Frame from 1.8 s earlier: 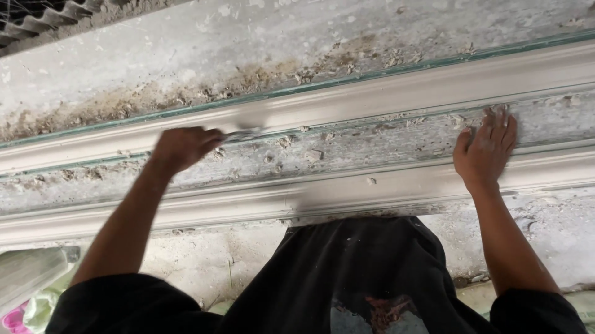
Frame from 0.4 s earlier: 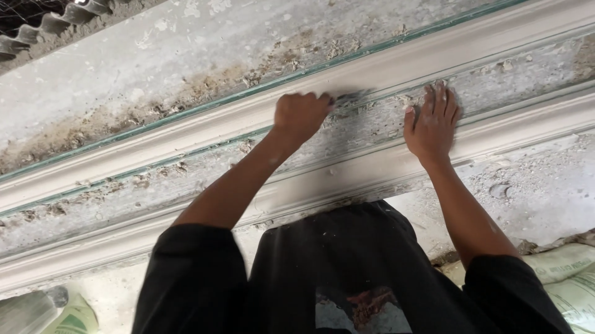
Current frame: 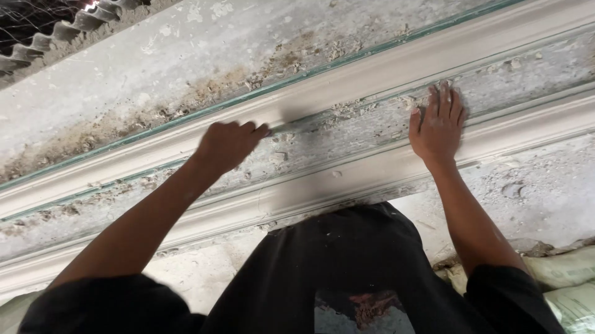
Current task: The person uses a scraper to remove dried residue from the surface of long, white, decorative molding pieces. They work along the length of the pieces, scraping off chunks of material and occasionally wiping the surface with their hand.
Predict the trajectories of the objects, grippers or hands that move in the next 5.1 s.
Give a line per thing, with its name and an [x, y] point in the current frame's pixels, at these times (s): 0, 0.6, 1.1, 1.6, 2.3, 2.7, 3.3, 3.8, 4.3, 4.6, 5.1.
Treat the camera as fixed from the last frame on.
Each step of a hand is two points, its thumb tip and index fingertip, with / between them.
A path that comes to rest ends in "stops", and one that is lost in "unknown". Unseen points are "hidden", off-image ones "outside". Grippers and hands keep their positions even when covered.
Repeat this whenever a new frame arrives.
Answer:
metal scraper with dark handle: [280, 129] [330, 120] [342, 110] [357, 101] [361, 103] [364, 103] [356, 110] [350, 115] [292, 137] [270, 152] [289, 151]
left hand: [249, 141]/[262, 126] [302, 134]/[316, 117] [322, 130]/[320, 112] [335, 118]/[342, 107] [343, 113]/[347, 104] [345, 114]/[350, 105] [389, 83]/[388, 87] [335, 127]/[339, 108] [253, 151]/[274, 137] [237, 170]/[252, 156] [284, 177]/[288, 176]
right hand: [418, 110]/[433, 89] [418, 107]/[437, 86] [422, 108]/[440, 88] [421, 112]/[439, 91] [422, 111]/[440, 92] [423, 113]/[440, 92] [425, 118]/[446, 96] [425, 113]/[443, 93] [373, 139]/[387, 114] [427, 129]/[438, 110] [440, 128]/[449, 106]

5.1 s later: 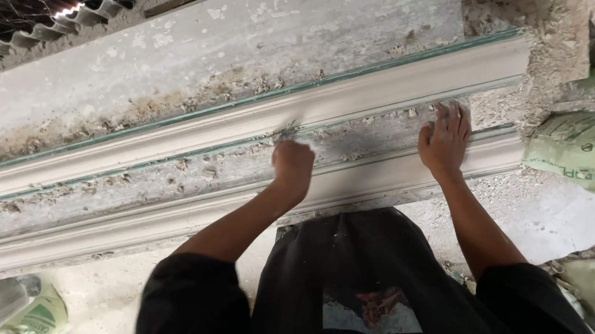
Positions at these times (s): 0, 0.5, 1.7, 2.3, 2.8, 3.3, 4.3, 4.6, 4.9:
metal scraper with dark handle: [284, 137] [274, 134] [287, 141] [298, 139] [309, 134] [313, 133] [307, 123] [308, 121] [315, 118]
left hand: [277, 162]/[281, 162] [260, 146]/[258, 138] [251, 152]/[274, 140] [265, 150]/[286, 139] [276, 148]/[295, 138] [276, 147]/[299, 137] [287, 139]/[298, 127] [287, 136]/[295, 125] [290, 132]/[301, 119]
right hand: [429, 125]/[438, 104] [428, 127]/[437, 109] [435, 127]/[444, 109] stops

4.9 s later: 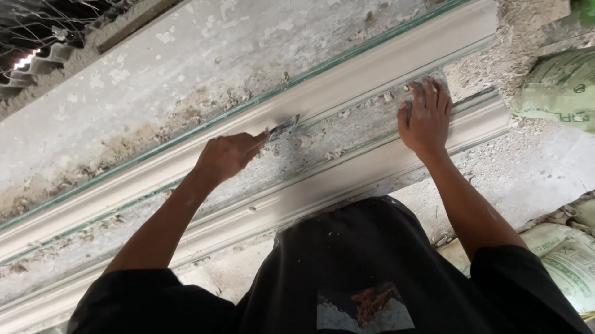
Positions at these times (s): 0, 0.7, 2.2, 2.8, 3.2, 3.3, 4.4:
metal scraper with dark handle: [280, 129] [294, 125] [276, 133] [294, 127] [278, 142] [277, 145] [340, 109]
left hand: [258, 150]/[266, 133] [274, 142]/[283, 126] [261, 147]/[264, 134] [276, 134]/[279, 129] [247, 160]/[265, 145] [243, 163]/[263, 148] [303, 133]/[325, 114]

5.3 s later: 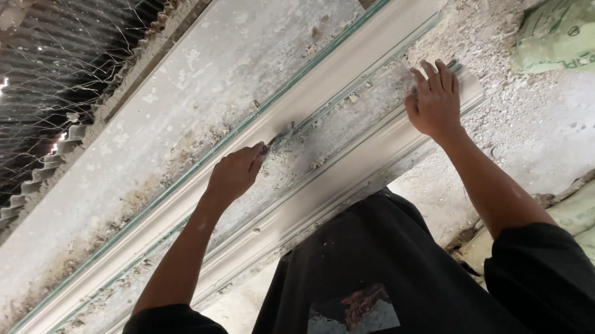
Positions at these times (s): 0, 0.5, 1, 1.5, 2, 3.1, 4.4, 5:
metal scraper with dark handle: [274, 142] [288, 127] [410, 30] [308, 118] [401, 34] [330, 138] [446, 3] [306, 21]
left hand: [264, 159]/[267, 146] [275, 149]/[277, 136] [386, 48]/[393, 43] [294, 139]/[296, 125] [383, 56]/[389, 37] [313, 166]/[314, 147] [418, 42]/[415, 45] [294, 36]/[286, 52]
right hand: [409, 92]/[414, 73] [411, 88]/[414, 70] [409, 91]/[413, 68] [406, 90]/[410, 68] [395, 103]/[395, 79] [412, 97]/[416, 73] [408, 102]/[412, 79] [406, 103]/[407, 75]

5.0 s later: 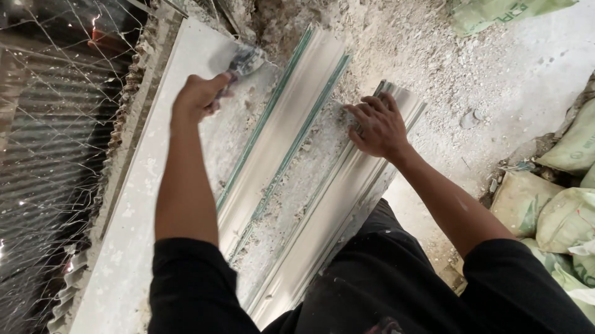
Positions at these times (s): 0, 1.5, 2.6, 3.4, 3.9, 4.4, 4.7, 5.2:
metal scraper with dark handle: [241, 66] [330, 48] [334, 69] [228, 73] [226, 104] [233, 37] [217, 33] [244, 241]
left hand: [229, 79]/[228, 93] [327, 78]/[324, 65] [344, 99]/[342, 83] [212, 89]/[223, 83] [212, 115]/[217, 104] [220, 55]/[224, 60] [212, 56]/[221, 56] [259, 263]/[250, 257]
right hand: [347, 130]/[346, 105] [339, 128]/[337, 103] [338, 138]/[335, 112] [344, 133]/[339, 111] [344, 135]/[340, 112] [345, 133]/[341, 110] [348, 131]/[344, 110] [346, 119]/[343, 102]

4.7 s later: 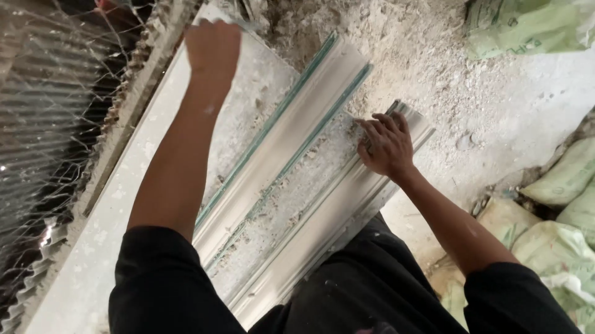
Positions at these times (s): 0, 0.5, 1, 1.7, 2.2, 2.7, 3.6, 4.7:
metal scraper with dark handle: [244, 25] [240, 242] outside outside outside outside outside outside
left hand: [233, 48]/[243, 49] [254, 266]/[244, 259] outside outside outside outside outside outside
right hand: [361, 143]/[359, 122] [361, 131]/[360, 114] [237, 265]/[238, 257] outside outside outside outside outside

